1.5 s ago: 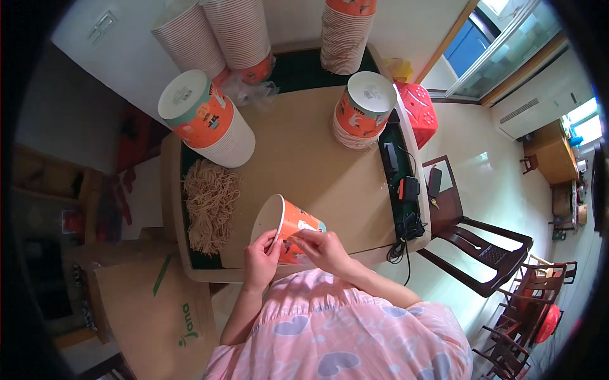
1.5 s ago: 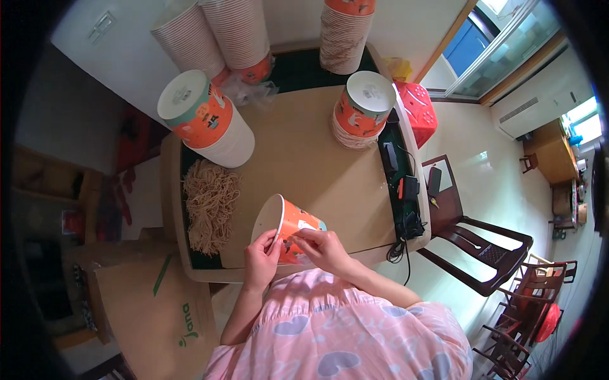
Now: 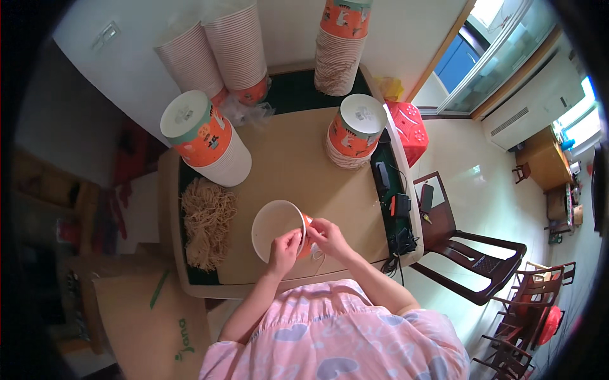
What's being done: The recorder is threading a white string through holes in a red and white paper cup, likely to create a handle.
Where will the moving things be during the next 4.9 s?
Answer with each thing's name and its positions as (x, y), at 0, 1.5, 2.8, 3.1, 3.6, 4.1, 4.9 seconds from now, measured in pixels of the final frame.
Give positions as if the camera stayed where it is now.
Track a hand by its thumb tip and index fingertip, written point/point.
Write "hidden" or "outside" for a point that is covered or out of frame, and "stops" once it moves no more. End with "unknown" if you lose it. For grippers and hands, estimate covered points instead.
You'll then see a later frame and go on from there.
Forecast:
orange and white paper cup: (282, 231) (303, 229) stops
thin beige string: (317, 256) (318, 231) (328, 231) (330, 230) (334, 229) (335, 228) (340, 228)
left hand: (301, 237)/(303, 231) (317, 229)/(318, 233) (329, 221)/(330, 226) (327, 225)/(329, 228) (331, 220)/(336, 226) (331, 223)/(335, 229) (336, 225)/(337, 226)
right hand: (308, 229)/(309, 231) (325, 235)/(322, 230) (329, 235)/(329, 231) (333, 235)/(333, 231) (335, 234)/(336, 231) (338, 233)/(339, 229) (340, 231)/(342, 230)

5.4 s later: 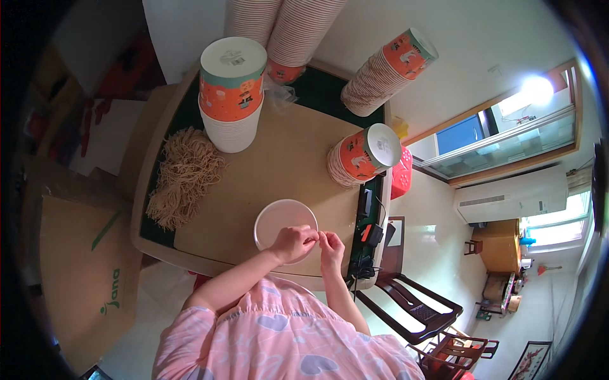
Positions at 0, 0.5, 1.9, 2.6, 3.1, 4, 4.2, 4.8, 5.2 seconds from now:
thin beige string: (319, 234) (315, 233) (312, 234) (305, 232) stops
left hand: (315, 242)/(315, 239) (312, 235)/(311, 234) (308, 235)/(305, 234) (301, 231)/(300, 233) (299, 232)/(302, 231) (300, 230)/(300, 229) (302, 233)/(300, 232) (297, 232)/(298, 225) (298, 231)/(298, 231)
right hand: (321, 233)/(319, 234) (316, 238)/(316, 232) (314, 236)/(312, 234) (309, 236)/(310, 233) stops

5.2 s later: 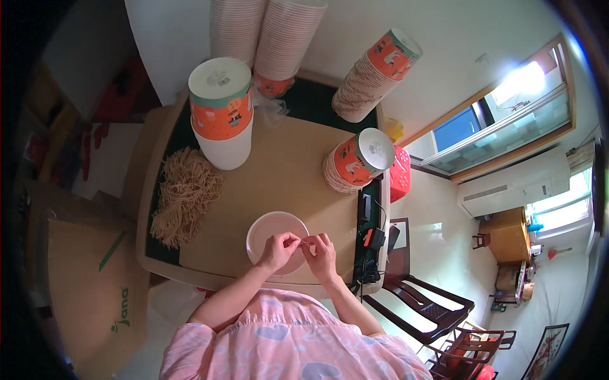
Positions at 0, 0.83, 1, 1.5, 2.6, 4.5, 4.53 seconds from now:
orange and white paper cup: (278, 242) (278, 242) (277, 242) (277, 241) (276, 246) (295, 222) (296, 223)
thin beige string: (302, 241) (305, 242) (305, 242) (308, 251) (304, 261) (277, 258) (279, 258)
left hand: (299, 241)/(298, 241) (299, 241)/(299, 244) (299, 241)/(300, 243) (303, 255)/(303, 255) (302, 264)/(303, 265) (262, 247)/(269, 243) (263, 250)/(269, 245)
right hand: (305, 245)/(307, 241) (306, 247)/(307, 245) (308, 247)/(310, 243) (311, 249)/(313, 246) (307, 262)/(309, 256) (292, 263)/(285, 261) (294, 263)/(287, 261)

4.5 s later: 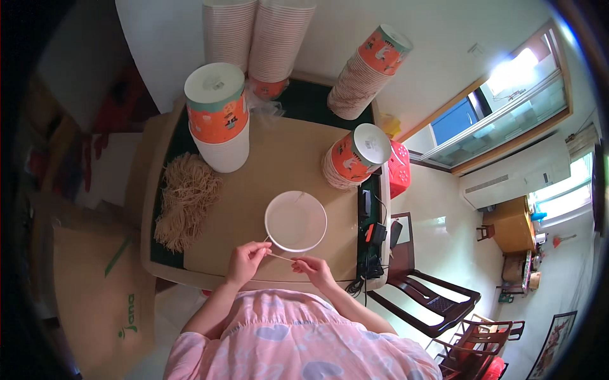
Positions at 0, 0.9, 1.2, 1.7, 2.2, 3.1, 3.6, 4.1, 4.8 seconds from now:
orange and white paper cup: (296, 221) (286, 214) (277, 205) (274, 213) (275, 213) (288, 228) (288, 232) stops
thin beige string: (281, 257) (299, 254) (290, 247) (298, 228) (296, 229) (312, 248) (309, 250) (308, 239) (313, 244)
left hand: (264, 249)/(270, 245) (292, 244)/(297, 237) (286, 230)/(287, 226) (285, 229)/(287, 221) (287, 231)/(291, 222) (310, 245)/(309, 243) (304, 246)/(303, 245) (306, 239)/(306, 243) (309, 241)/(312, 248)
right hand: (296, 261)/(289, 260) (309, 252)/(312, 250) (306, 245)/(305, 241) (303, 231)/(304, 227) (300, 233)/(302, 228) (315, 245)/(317, 242) (318, 252)/(317, 244) (313, 242)/(313, 232) (313, 245)/(317, 238)

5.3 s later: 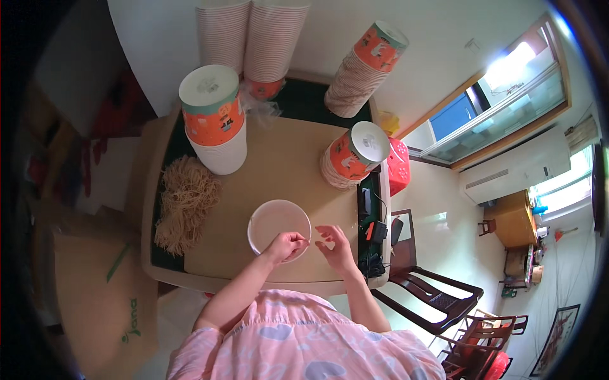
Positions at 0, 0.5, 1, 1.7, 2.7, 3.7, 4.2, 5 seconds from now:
orange and white paper cup: (280, 231) (279, 230) (279, 230) (277, 229) (283, 231) (287, 233) (281, 236) (280, 248)
thin beige string: (310, 240) (310, 241) (298, 240) (307, 238) (319, 234) (302, 248) (297, 244) (297, 235)
left hand: (307, 241)/(308, 245) (307, 239)/(309, 243) (297, 230)/(297, 237) (303, 240)/(300, 236) (310, 240)/(307, 237) (308, 238)/(308, 241) (291, 248)/(289, 251) (289, 241)/(292, 233)
right hand: (318, 240)/(322, 226) (315, 243)/(314, 238) (305, 242)/(307, 240) (315, 240)/(317, 238) (336, 225)/(336, 226) (300, 261)/(299, 255) (307, 242)/(308, 241) (310, 241)/(310, 238)

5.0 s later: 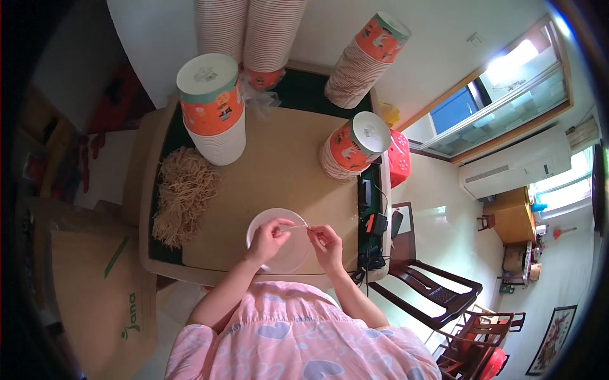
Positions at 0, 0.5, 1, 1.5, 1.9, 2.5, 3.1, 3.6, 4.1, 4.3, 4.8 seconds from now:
thin beige string: (296, 227) (308, 225) (314, 229) (303, 233) (305, 239) (299, 252) (297, 248) (297, 245) (293, 252) (294, 248) (296, 247)
left hand: (288, 233)/(291, 225) (307, 232)/(305, 231) (304, 237)/(300, 236) (298, 239)/(296, 238) (295, 245)/(291, 243) (290, 264)/(289, 260) (293, 242)/(292, 245) (294, 236)/(298, 245) (289, 247)/(291, 253) (294, 240)/(298, 244) (296, 243)/(298, 245)
right hand: (309, 233)/(309, 230) (309, 228)/(307, 227) (343, 216)/(341, 216) (310, 242)/(309, 238) (328, 244)/(326, 241) (306, 255)/(307, 251) (303, 252)/(302, 249) stops

